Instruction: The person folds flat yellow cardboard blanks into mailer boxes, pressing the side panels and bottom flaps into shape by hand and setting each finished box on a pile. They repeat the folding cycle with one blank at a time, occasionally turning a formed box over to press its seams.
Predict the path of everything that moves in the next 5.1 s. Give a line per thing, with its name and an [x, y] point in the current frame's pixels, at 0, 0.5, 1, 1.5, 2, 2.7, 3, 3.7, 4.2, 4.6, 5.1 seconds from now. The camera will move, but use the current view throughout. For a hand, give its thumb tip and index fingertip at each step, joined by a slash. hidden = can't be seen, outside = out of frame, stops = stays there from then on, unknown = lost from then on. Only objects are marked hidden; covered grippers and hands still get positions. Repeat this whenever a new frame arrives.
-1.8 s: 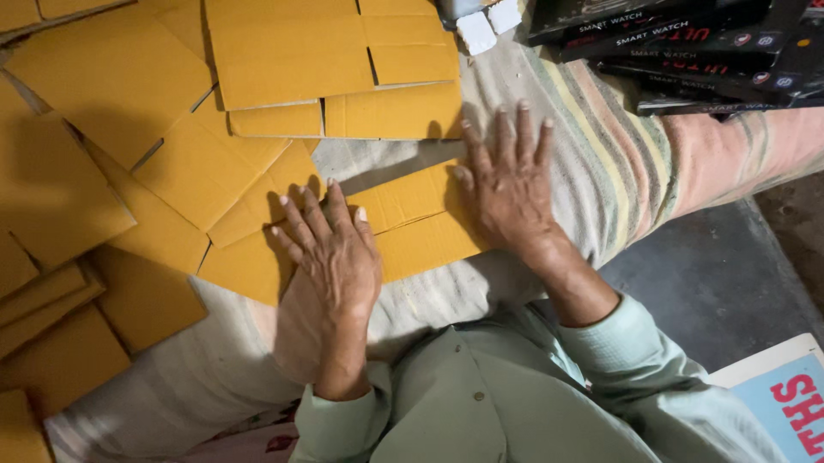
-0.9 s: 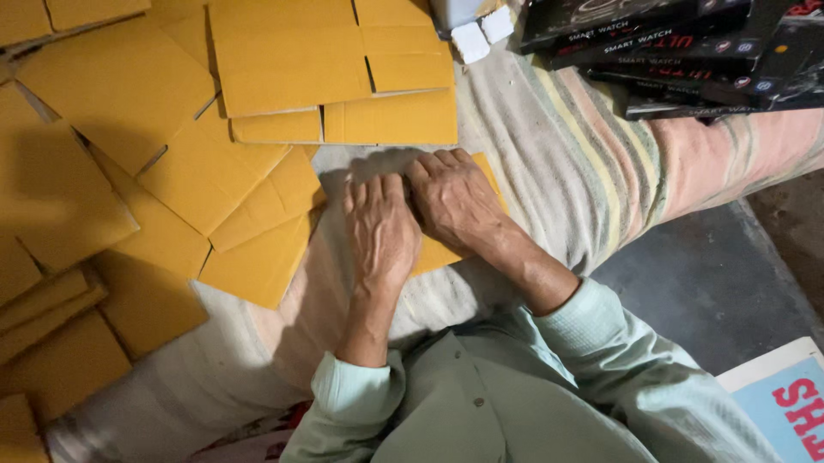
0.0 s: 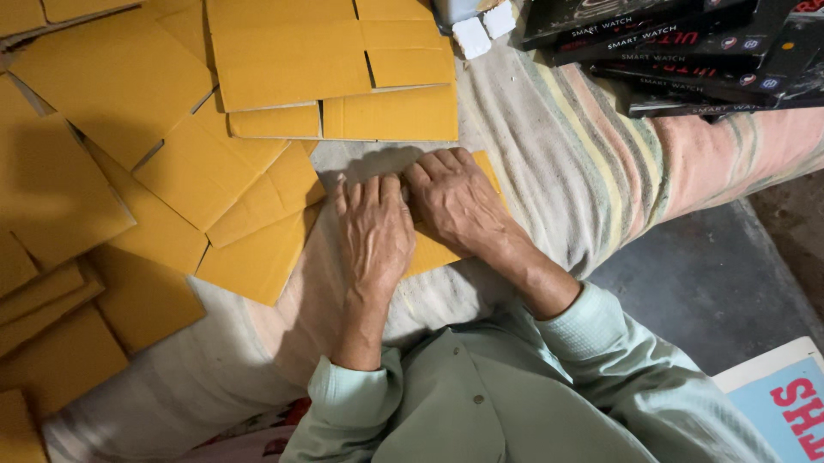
left hand: [405, 194]/[395, 184] [407, 197]/[399, 183] [403, 192]/[393, 189] [408, 196]/[400, 182] [404, 185]/[392, 179] [401, 187]/[389, 185] [386, 199]/[372, 177] [412, 233]/[389, 192] [423, 276]/[396, 220] [434, 270]/[406, 199] [431, 272]/[401, 203]
right hand: [408, 197]/[419, 181] [409, 200]/[414, 180] [409, 197]/[417, 180] [408, 199]/[413, 181] [413, 196]/[423, 185] [414, 183]/[428, 173] [434, 174]/[448, 157] [449, 213]/[451, 162] [437, 276]/[425, 209] [444, 267]/[433, 183] [448, 267]/[444, 185]

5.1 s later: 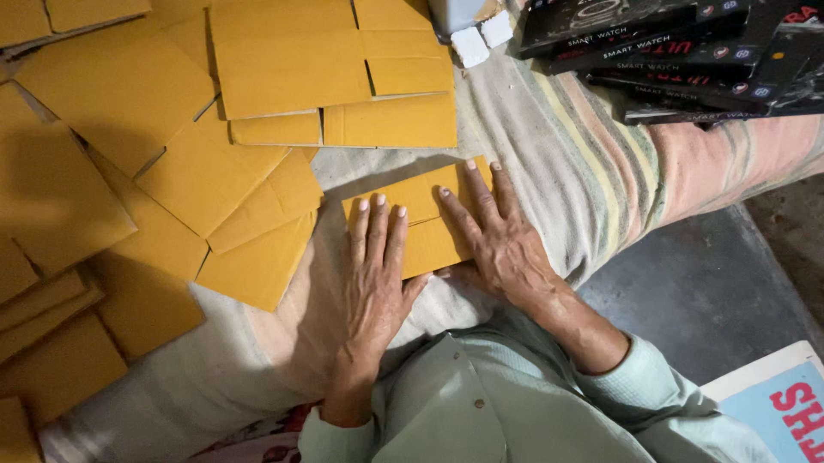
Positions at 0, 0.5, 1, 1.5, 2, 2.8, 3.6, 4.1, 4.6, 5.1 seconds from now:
yellow cardboard box: [425, 219] [423, 217] [419, 217] [419, 219] [417, 222] [421, 222] [365, 215] hidden hidden hidden
yellow cardboard box blank: [331, 53] [331, 53] [331, 53] [331, 53] [331, 53] [331, 53] [331, 53] [331, 53] [329, 40] [343, 39]
left hand: [430, 277]/[401, 209] [415, 247]/[399, 203] [374, 223]/[349, 188] [365, 215]/[338, 185] [385, 212]/[363, 178] [379, 221]/[338, 190] [339, 221]/[361, 193] [398, 226]/[395, 210] [408, 217]/[406, 199] [383, 221]/[346, 190]
right hand: [447, 272]/[443, 192] [424, 246]/[423, 193] [436, 198]/[444, 144] [442, 176]/[457, 126] [419, 184]/[429, 133] [456, 184]/[473, 134] [434, 194]/[438, 159] [355, 247]/[339, 215] [370, 88]/[374, 23] [475, 66]/[504, 53]

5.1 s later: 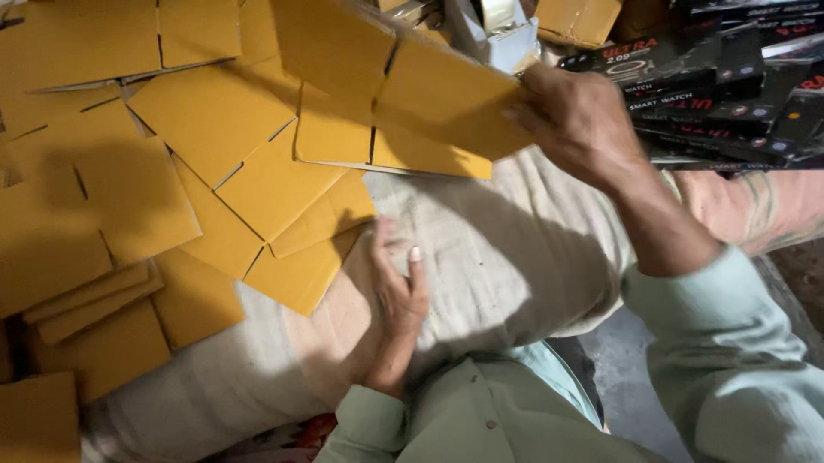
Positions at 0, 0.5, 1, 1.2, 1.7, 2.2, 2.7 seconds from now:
yellow cardboard box blank: [399, 80] [429, 206] [434, 215] [450, 200] [443, 197] [446, 200] [439, 201]
left hand: [415, 242]/[384, 212] [345, 261]/[295, 222] [327, 248]/[313, 191] [338, 230]/[357, 155] [426, 278]/[360, 198] [402, 255]/[412, 224] [382, 230]/[372, 199]
right hand: [512, 109]/[538, 100] [549, 201]/[553, 181] [566, 199]/[532, 155] [527, 220]/[540, 158] [507, 232]/[497, 182] [506, 216]/[510, 199] [514, 196]/[531, 160]

